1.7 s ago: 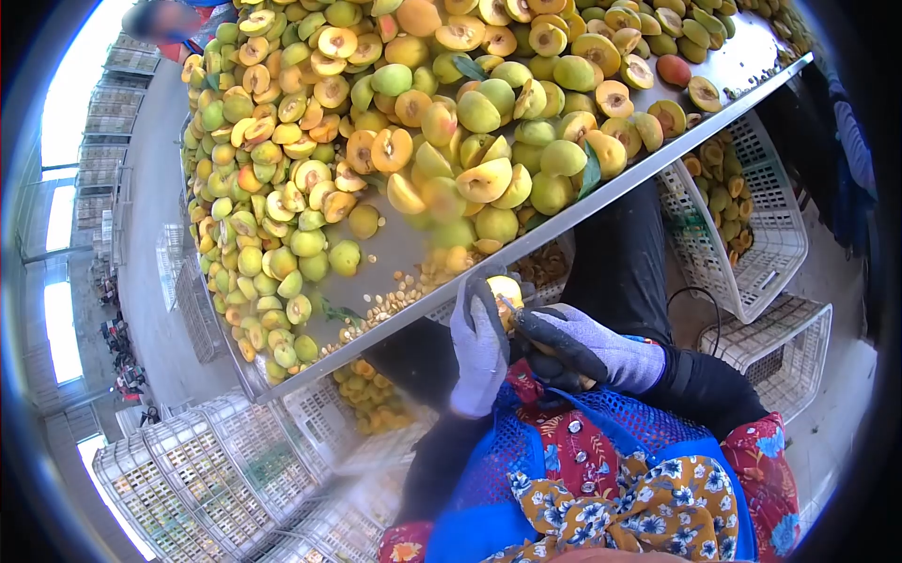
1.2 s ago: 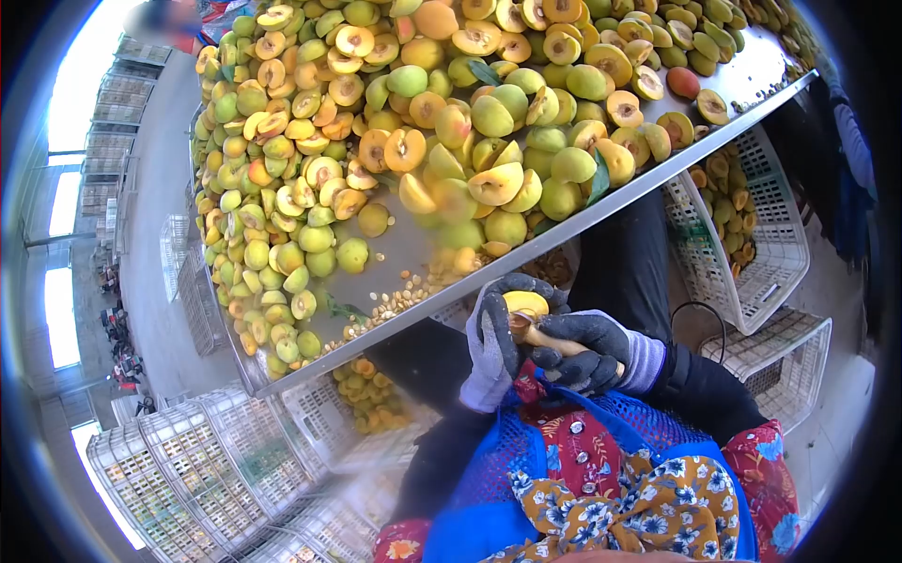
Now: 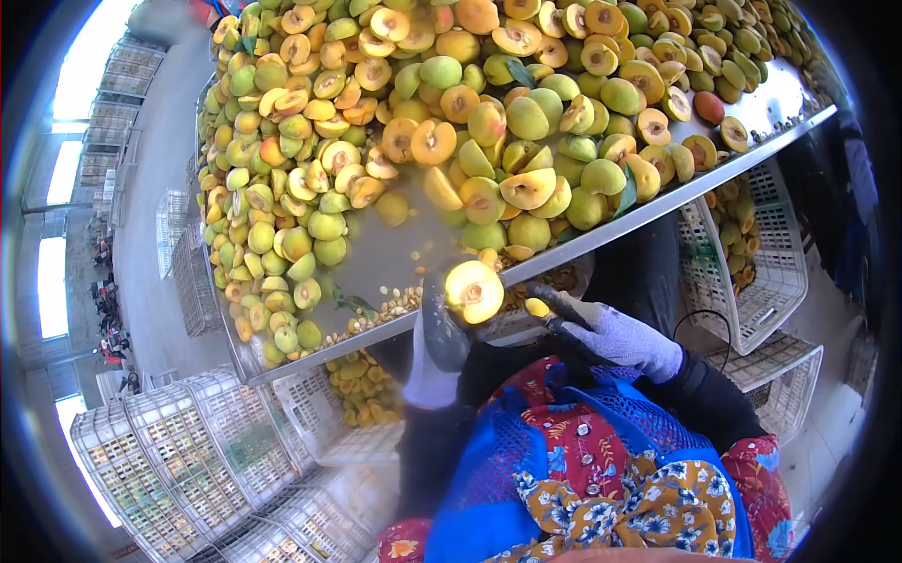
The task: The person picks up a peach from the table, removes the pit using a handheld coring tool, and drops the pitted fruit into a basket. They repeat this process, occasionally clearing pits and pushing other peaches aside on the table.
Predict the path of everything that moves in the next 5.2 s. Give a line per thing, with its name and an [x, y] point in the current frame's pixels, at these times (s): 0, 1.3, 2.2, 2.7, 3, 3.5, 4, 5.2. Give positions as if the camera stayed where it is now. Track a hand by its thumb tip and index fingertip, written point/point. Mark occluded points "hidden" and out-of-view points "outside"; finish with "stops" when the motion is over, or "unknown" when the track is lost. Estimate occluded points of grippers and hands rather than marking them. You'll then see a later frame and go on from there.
wooden-handled loop coring tool: [547, 317] [546, 313] [542, 317] [567, 336] [577, 337] [562, 324] [553, 311] hidden
yellow peach half: [474, 291] [530, 296] [530, 298] [542, 291] [565, 301] [333, 394] hidden hidden
yellow-orange peach half: hidden hidden hidden hidden hidden hidden [453, 249] [526, 288]
left hand: [424, 269]/[464, 259] [513, 312]/[509, 276] [494, 295]/[512, 268] [518, 287]/[526, 274] [529, 292]/[553, 278] [378, 300]/[341, 288] [447, 252]/[446, 224] [512, 276]/[508, 261]
right hand: [557, 322]/[542, 292] [545, 343]/[536, 339] [546, 348]/[544, 327] [565, 314]/[555, 345] [575, 315]/[577, 350] [563, 323]/[562, 350] [564, 340]/[556, 322] [552, 332]/[564, 319]

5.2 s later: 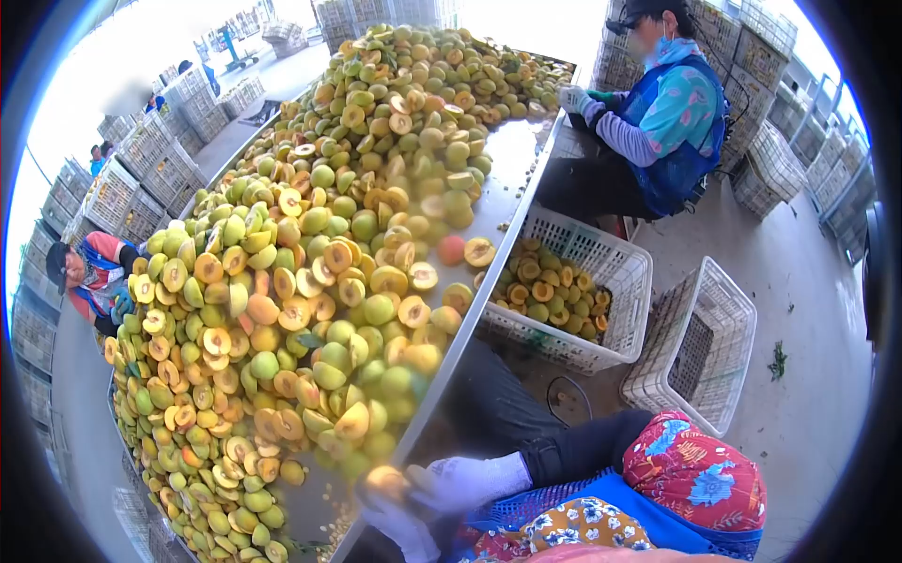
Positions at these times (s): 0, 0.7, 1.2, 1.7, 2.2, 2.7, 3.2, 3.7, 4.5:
wooden-handled loop coring tool: hidden [407, 497] [412, 497] [419, 504] [435, 496] [412, 480] [409, 499] [418, 496] [436, 505]
yellow-green peach half: [333, 443] [333, 443] [333, 443] [333, 443] [333, 443] [342, 460] [391, 498] [398, 495] [404, 491]
left hand: [368, 483]/[366, 474] [368, 494]/[376, 480] [373, 497]/[374, 484] [378, 501]/[379, 485] [328, 551]/[304, 553] [347, 466]/[326, 463] [367, 497]/[377, 487] [374, 498]/[379, 490] [392, 496]/[389, 485]
right hand: [413, 499]/[423, 485] [416, 509]/[418, 494] [420, 505]/[426, 498] [415, 500]/[425, 520] [420, 487]/[437, 505] [417, 489]/[432, 494] [420, 514]/[422, 496] [442, 511]/[423, 502] [431, 505]/[433, 515]

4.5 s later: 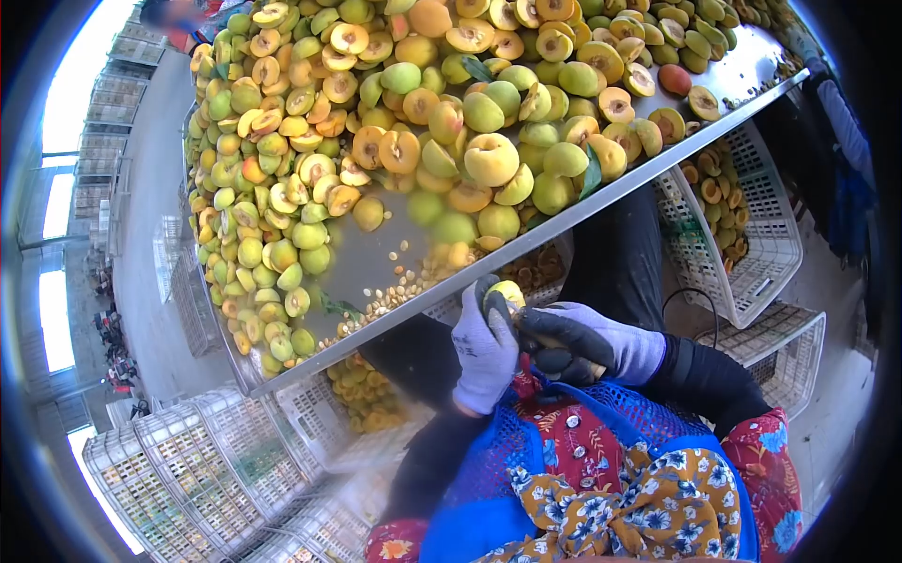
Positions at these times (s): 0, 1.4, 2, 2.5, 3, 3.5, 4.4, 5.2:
wooden-handled loop coring tool: [538, 338] [530, 313] [510, 299] [501, 317] [544, 316] [561, 299] hidden [720, 312]
small yellow peach half: [368, 213] [363, 211] [453, 284] [483, 295] [452, 316] [381, 340] hidden hidden
green peach half: [454, 228] [454, 228] [454, 228] [454, 228] [454, 228] [454, 228] [454, 228] [411, 252]
left hand: [490, 295]/[491, 279] [370, 224]/[341, 210] [402, 264]/[457, 255] [460, 290]/[475, 278] [442, 310]/[436, 293] [390, 335]/[373, 324] [408, 281]/[385, 263] [400, 267]/[397, 232]
right hand: [535, 335]/[523, 347] [528, 302]/[515, 311] [516, 325]/[525, 299] [503, 341]/[509, 333] [544, 295]/[538, 334] [557, 283]/[555, 315] [747, 286]/[743, 254] [660, 307]/[660, 272]

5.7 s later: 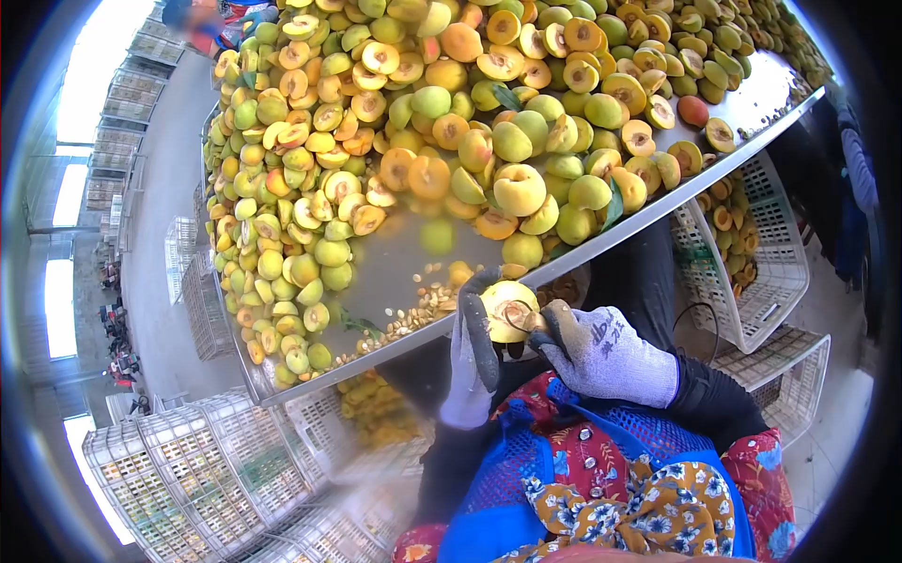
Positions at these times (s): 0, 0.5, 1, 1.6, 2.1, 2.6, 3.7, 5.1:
wooden-handled loop coring tool: [533, 322] [534, 322] [515, 333] [519, 334] [523, 341] [547, 343] [508, 431] [541, 331]
green peach half: [507, 310] [485, 304] [491, 325] [498, 316] [506, 316] [528, 310] [529, 322] hidden
small green peach half: [437, 236] [437, 236] [437, 236] [437, 236] [437, 236] [437, 236] [437, 236] [522, 315]
left hand: [471, 298]/[494, 273] [482, 304]/[461, 280] [475, 317]/[485, 292] [473, 306]/[488, 296] [479, 316]/[489, 298] [504, 310]/[515, 291] [521, 327]/[494, 300] [494, 303]/[519, 289]
right hand: [542, 350]/[555, 325] [540, 346]/[552, 323] [525, 357]/[540, 332] [520, 361]/[532, 335] [531, 375]/[524, 365] [545, 325]/[550, 355] [537, 486]/[524, 431] [544, 354]/[559, 333]

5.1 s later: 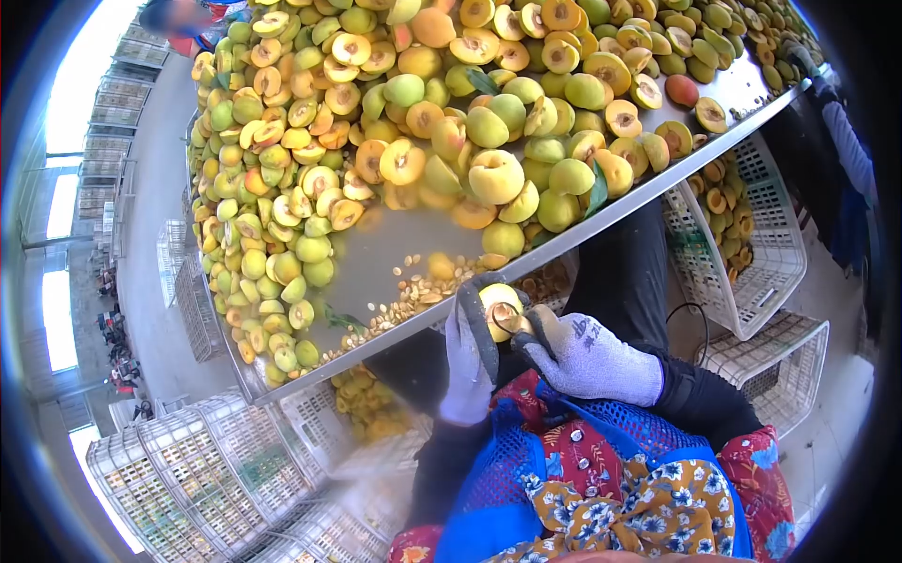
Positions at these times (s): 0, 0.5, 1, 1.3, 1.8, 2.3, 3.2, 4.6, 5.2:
wooden-handled loop coring tool: [520, 325] [519, 330] [544, 343] [547, 331] [553, 316] [545, 320] [518, 333] [520, 328] [526, 322]
small green peach half: [499, 310] [502, 310] [523, 310] [368, 355] hidden hidden hidden hidden hidden
yellow-green peach half: [502, 239] [502, 239] [502, 239] [502, 239] [499, 236] [471, 304] [497, 311] [494, 321] [512, 301]
left hand: [468, 297]/[496, 281] [471, 308]/[489, 289] [486, 298]/[524, 290] [374, 345]/[367, 337] [516, 243]/[477, 242] [431, 295]/[460, 269] [476, 303]/[487, 289] [470, 309]/[498, 296] [492, 301]/[493, 289]
right hand: [524, 349]/[540, 327] [523, 367]/[522, 353] [546, 322]/[552, 361] [546, 333]/[540, 357] [552, 327]/[548, 310] [549, 340]/[560, 324] [524, 371]/[518, 358] [529, 354]/[545, 331] [523, 339]/[525, 350]

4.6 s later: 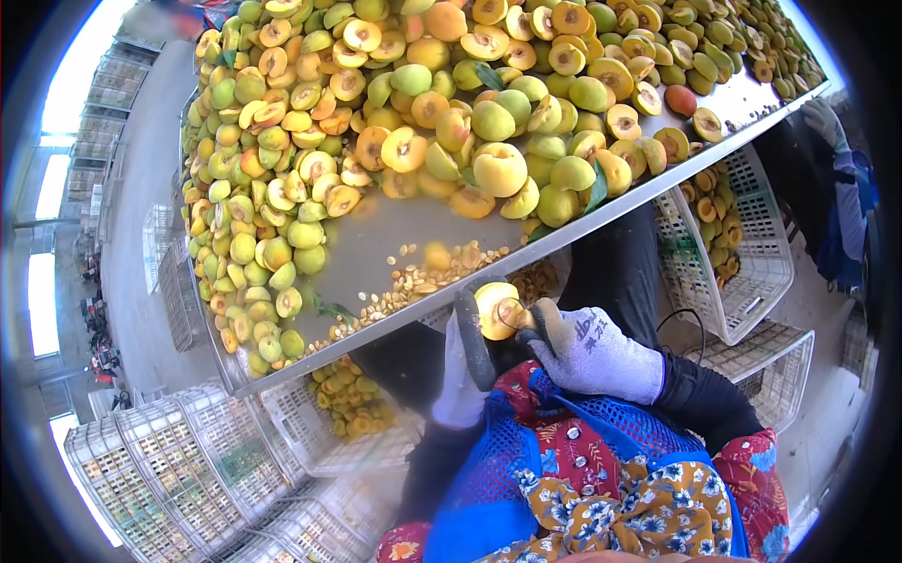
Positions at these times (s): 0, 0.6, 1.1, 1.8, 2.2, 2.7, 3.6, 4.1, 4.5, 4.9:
wooden-handled loop coring tool: [520, 318] [527, 311] [547, 322] [544, 328] [545, 331] [531, 321] [547, 302] [520, 309] [517, 320] [540, 334]
yellow-green peach half: [495, 310] [513, 290] [518, 288] [523, 293] [525, 294] [474, 324] hidden hidden hidden hidden
orange peach half: [472, 201] [472, 201] [472, 201] [472, 201] [472, 201] [472, 201] [480, 224] [497, 298] [500, 300] [520, 298]
left hand: [472, 296]/[499, 286] [492, 290]/[492, 279] [495, 286]/[512, 273] [502, 292]/[520, 277] [505, 290]/[520, 279] [477, 335]/[446, 305] [480, 219]/[455, 212] [458, 273]/[498, 275] [481, 291]/[487, 282] [494, 296]/[521, 280]
right hand: [529, 345]/[545, 321] [525, 327]/[525, 340] [548, 299]/[549, 335] [544, 308]/[549, 342] [545, 307]/[549, 344] [539, 356]/[535, 336] [551, 322]/[548, 320] [523, 335]/[537, 312] [521, 350]/[525, 327] [538, 307]/[546, 346]

